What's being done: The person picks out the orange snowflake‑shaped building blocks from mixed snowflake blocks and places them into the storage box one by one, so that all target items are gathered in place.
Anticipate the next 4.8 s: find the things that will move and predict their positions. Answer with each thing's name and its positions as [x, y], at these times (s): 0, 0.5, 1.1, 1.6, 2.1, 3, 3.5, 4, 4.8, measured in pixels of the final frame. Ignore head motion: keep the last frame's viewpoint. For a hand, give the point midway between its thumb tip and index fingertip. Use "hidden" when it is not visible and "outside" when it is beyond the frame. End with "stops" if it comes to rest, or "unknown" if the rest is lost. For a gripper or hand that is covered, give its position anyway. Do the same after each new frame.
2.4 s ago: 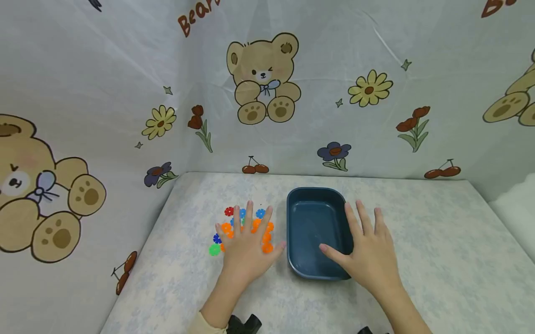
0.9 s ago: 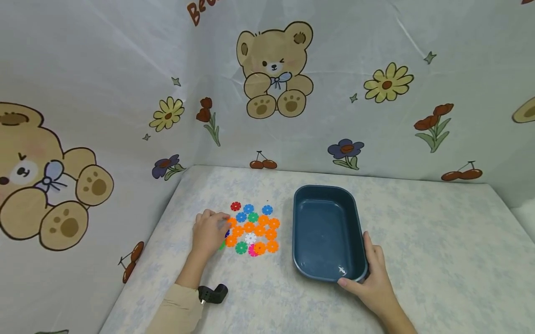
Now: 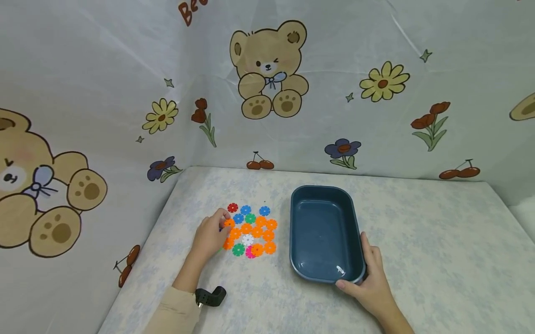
orange snowflake block: [229, 224] [276, 209] [327, 200] [333, 206] [330, 210] stops
left hand: [233, 225] [279, 209] [330, 199] [338, 204] [334, 207] [345, 205] [256, 213] [233, 242] [233, 247]

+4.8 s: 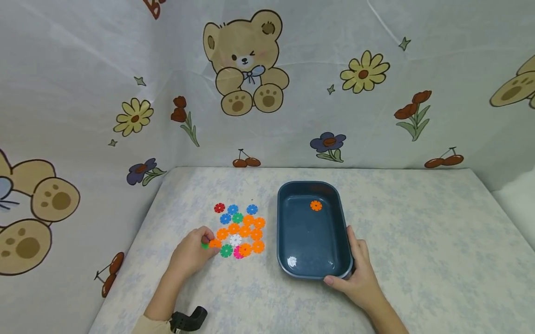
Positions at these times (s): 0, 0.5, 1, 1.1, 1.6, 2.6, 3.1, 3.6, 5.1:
orange snowflake block: [215, 245] [236, 238] [292, 218] [300, 213] [321, 217] stops
left hand: [219, 248] [242, 236] [297, 217] [305, 213] [327, 216] [322, 221] [326, 214] [269, 218] [232, 233]

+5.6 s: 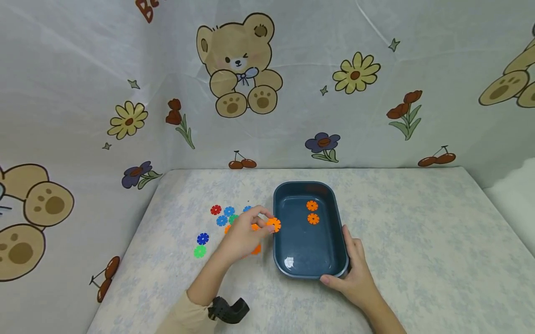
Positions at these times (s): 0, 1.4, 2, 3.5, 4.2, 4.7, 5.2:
orange snowflake block: [274, 225] [313, 232] stops
orange snowflake block: [227, 229] [227, 229] [227, 229] [227, 229] [231, 230] [235, 227] [284, 232]
left hand: [278, 225] [319, 233] [320, 232] [231, 232] [234, 232] [239, 228] [288, 232]

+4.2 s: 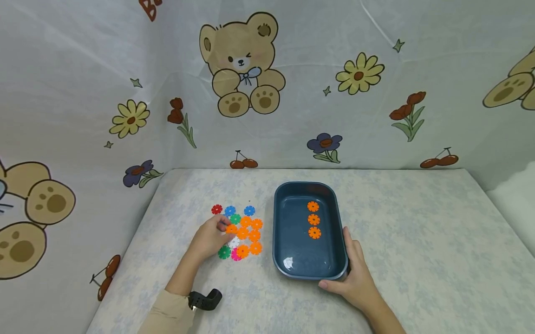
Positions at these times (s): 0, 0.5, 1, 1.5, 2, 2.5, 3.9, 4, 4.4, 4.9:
orange snowflake block: [232, 230] [236, 227] [286, 233] [316, 247] [316, 247] [316, 245] stops
left hand: [235, 232] [240, 228] [289, 233] [322, 245] [321, 247] [323, 244] [309, 232] [292, 228] [245, 246] [248, 256]

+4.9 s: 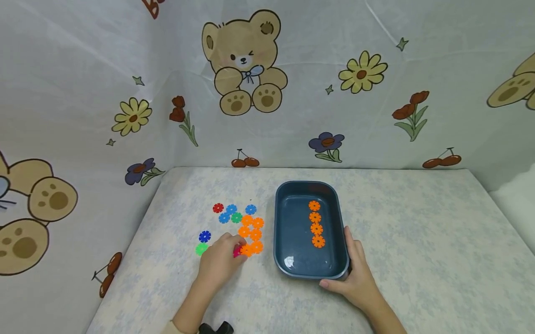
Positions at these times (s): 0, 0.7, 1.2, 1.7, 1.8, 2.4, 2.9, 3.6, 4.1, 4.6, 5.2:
orange snowflake block: [247, 250] [248, 246] [294, 244] [321, 262] stops
orange snowflake block: [257, 247] [257, 247] [257, 247] [257, 247] [257, 247] [257, 247] [257, 247] [257, 247] [259, 247] [257, 231] [292, 202]
left hand: [249, 255] [249, 248] [296, 244] [322, 261] [322, 262] [320, 262] [312, 243] [259, 253] [260, 250] [260, 229] [297, 198]

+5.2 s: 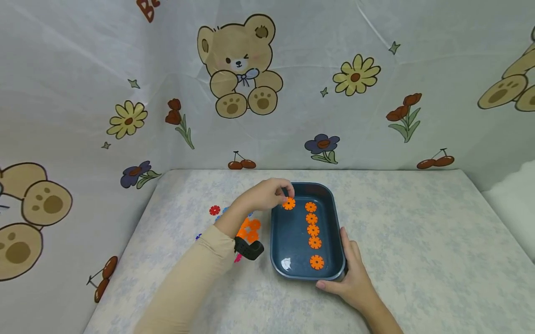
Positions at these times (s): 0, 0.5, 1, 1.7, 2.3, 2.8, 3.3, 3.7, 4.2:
orange snowflake block: [288, 203] [296, 206] [296, 206] [297, 211] stops
orange snowflake block: [255, 225] [255, 225] [255, 225] [255, 225] [255, 225] [255, 225] [254, 224] [253, 225] [258, 214]
left hand: [293, 199] [301, 204] [301, 204] [304, 198] [268, 199] [256, 227] [258, 225] [258, 226] [262, 213]

